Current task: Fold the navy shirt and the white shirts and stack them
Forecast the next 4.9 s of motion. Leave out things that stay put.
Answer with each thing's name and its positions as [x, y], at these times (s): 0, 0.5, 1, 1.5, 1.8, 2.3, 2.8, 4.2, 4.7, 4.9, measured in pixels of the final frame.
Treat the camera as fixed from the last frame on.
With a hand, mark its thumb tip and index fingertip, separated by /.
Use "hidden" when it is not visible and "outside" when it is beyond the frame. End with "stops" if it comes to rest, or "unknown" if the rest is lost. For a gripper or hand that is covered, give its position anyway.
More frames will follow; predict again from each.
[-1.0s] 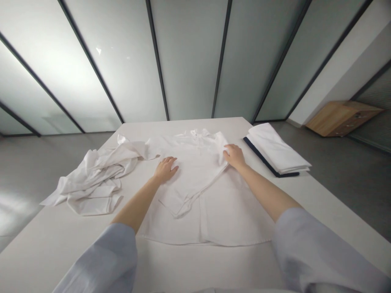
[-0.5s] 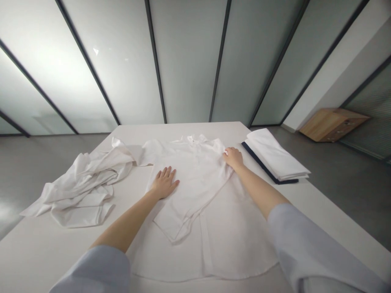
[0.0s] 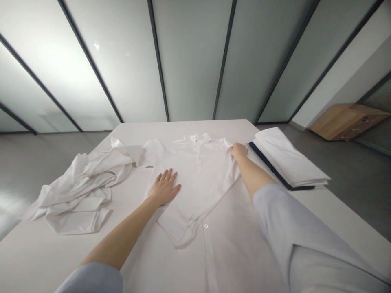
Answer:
white long-sleeved shirt: [200, 208] [200, 208] [199, 206] [200, 196] [199, 195] [198, 196] [193, 196] [198, 199] [198, 199] [201, 197]
right hand: [231, 147]/[233, 147] [216, 154]/[222, 149] [213, 171]/[217, 161] [208, 175]/[211, 165] [207, 174]/[208, 166] [208, 175]/[208, 167] [208, 174]/[208, 167] [188, 159]/[188, 153] [212, 149]/[210, 147] [225, 151]/[228, 145]

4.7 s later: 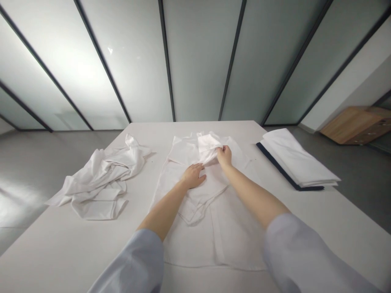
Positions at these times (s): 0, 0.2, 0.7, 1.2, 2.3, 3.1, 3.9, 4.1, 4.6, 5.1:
white long-sleeved shirt: [205, 195] [207, 194] [210, 194] [212, 192] [206, 196] [207, 204] [207, 206] [206, 206] [205, 205] [208, 208]
left hand: [204, 176]/[205, 169] [202, 174]/[203, 166] [199, 171]/[204, 167] [191, 165]/[195, 160] [165, 160]/[168, 152] [183, 153]/[179, 146] [178, 148]/[173, 145] [180, 147]/[175, 139] [185, 149]/[180, 144] [191, 162]/[183, 155]
right hand: [219, 147]/[217, 146] [231, 150]/[234, 144] [248, 154]/[244, 150] [261, 186]/[260, 186] [240, 181]/[237, 174] [228, 171]/[228, 163] [230, 169]/[229, 166] [231, 171]/[230, 165] [232, 171]/[230, 165] [225, 172]/[230, 162]

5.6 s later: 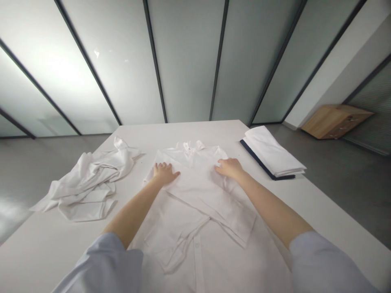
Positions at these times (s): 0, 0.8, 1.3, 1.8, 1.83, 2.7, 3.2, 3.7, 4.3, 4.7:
white long-sleeved shirt: [197, 216] [197, 218] [195, 217] [195, 217] [195, 217] [196, 218] [195, 218] [195, 220] [196, 206] [193, 184]
left hand: [179, 172]/[170, 166] [180, 171]/[175, 163] [179, 159]/[178, 158] [174, 150]/[178, 155] [175, 151]/[178, 155] [178, 158]/[178, 154] [181, 156]/[168, 152] [179, 165]/[175, 157] [192, 174]/[181, 164] [189, 163]/[179, 154]
right hand: [214, 167]/[218, 166] [209, 169]/[212, 166] [204, 156]/[204, 155] [211, 148]/[208, 153] [211, 148]/[208, 153] [208, 155]/[205, 152] [203, 155]/[208, 151] [213, 154]/[211, 152] [203, 171]/[205, 162] [198, 167]/[201, 162]

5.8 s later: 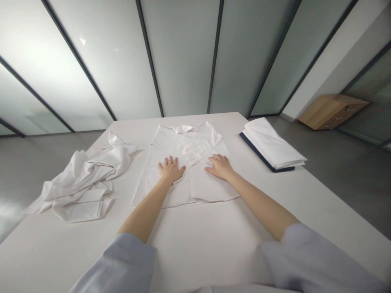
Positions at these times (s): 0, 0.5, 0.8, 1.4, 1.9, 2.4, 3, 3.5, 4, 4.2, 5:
left hand: [184, 166]/[176, 159] [183, 168]/[176, 161] [183, 168]/[176, 161] [182, 168]/[176, 158] [182, 168]/[176, 159] [194, 171]/[193, 164] [194, 160]/[191, 152] [186, 165]/[181, 157] [180, 174]/[176, 169] [180, 174]/[176, 176] [182, 181]/[180, 177]
right hand: [206, 168]/[208, 159] [216, 166]/[210, 164] [217, 162]/[213, 162] [211, 169]/[210, 169] [215, 165]/[218, 162] [219, 160]/[218, 155] [217, 160]/[216, 152] [206, 170]/[205, 162] [206, 170]/[207, 166] [207, 170]/[206, 171] [209, 179]/[208, 179]

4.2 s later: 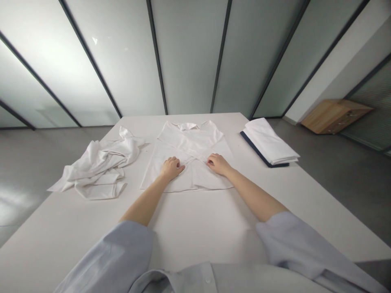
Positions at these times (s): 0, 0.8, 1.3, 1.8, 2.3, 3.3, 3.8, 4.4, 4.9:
white long-sleeved shirt: [191, 155] [191, 155] [191, 155] [192, 154] [192, 154] [201, 154] [199, 160] stops
left hand: [183, 166]/[179, 168] [185, 172]/[183, 168] [198, 190]/[196, 182] [196, 180]/[192, 181] [171, 184]/[180, 178] unknown
right hand: [208, 163]/[207, 164] [210, 172]/[208, 172] [208, 175]/[206, 177] [203, 181]/[201, 182] [222, 181]/[213, 178] [259, 133]/[254, 135] [232, 137]/[231, 140] [210, 145]/[212, 136] [205, 154]/[208, 149]

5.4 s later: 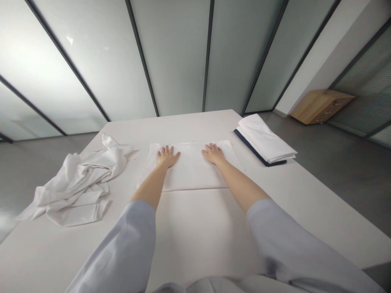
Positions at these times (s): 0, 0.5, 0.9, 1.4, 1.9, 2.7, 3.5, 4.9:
white long-sleeved shirt: [191, 165] [191, 166] [188, 156] [189, 154] [189, 154] [188, 154] [190, 163] [190, 168]
left hand: [180, 153]/[173, 148] [192, 170]/[185, 163] [190, 160]/[180, 153] [183, 160]/[185, 160] [185, 164]/[182, 156] [164, 165]/[156, 159] [177, 174]/[175, 166] [170, 160]/[167, 158]
right hand: [203, 151]/[205, 147] [208, 152]/[211, 147] [200, 154]/[198, 150] [190, 158]/[186, 155] [186, 159]/[182, 158] [213, 161]/[216, 153] [205, 155]/[205, 148] [209, 155]/[210, 152]

